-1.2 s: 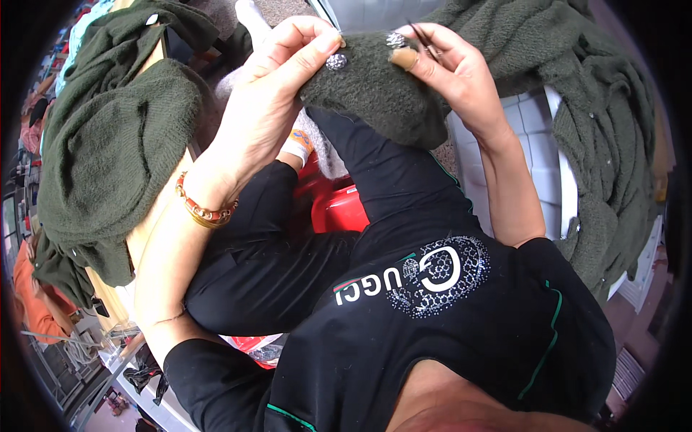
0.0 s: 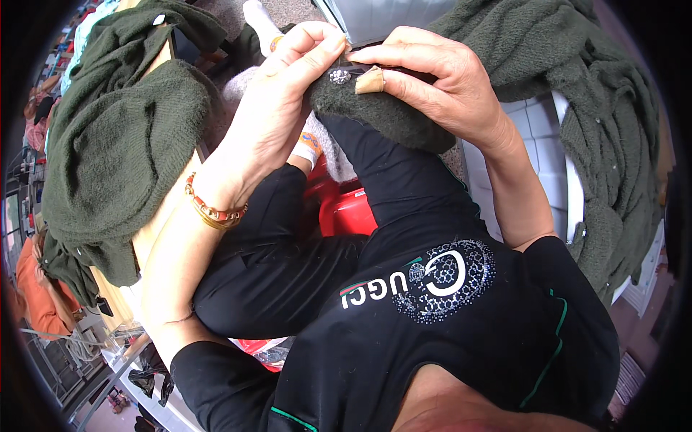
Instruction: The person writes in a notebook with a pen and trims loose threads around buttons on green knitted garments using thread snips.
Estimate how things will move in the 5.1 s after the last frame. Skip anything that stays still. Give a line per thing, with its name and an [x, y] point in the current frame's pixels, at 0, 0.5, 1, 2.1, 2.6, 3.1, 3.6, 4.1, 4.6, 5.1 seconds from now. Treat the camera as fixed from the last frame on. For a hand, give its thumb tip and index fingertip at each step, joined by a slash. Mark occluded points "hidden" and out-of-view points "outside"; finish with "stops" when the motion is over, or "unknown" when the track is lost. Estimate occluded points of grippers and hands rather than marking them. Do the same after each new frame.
dark green knitted cardigan: [387, 108] [394, 96] [389, 94] hidden [126, 149] stops
dark green knitted cardigan: hidden hidden hidden [583, 55] [583, 55] [583, 55] [589, 76] [612, 97] hidden [553, 14]
black thread snips: [362, 65] [473, 45] hidden hidden [434, 24] [528, 25] [599, 40] [654, 121] hidden hidden
left hand: [334, 42]/[346, 40] [332, 120]/[329, 107] [316, 112]/[322, 105] unknown
right hand: [379, 80]/[355, 56] [451, 40]/[464, 21] [412, 40]/[432, 34] outside [430, 34]/[424, 34] [524, 34]/[530, 19] [586, 33]/[603, 25] [645, 109]/[639, 105] unknown

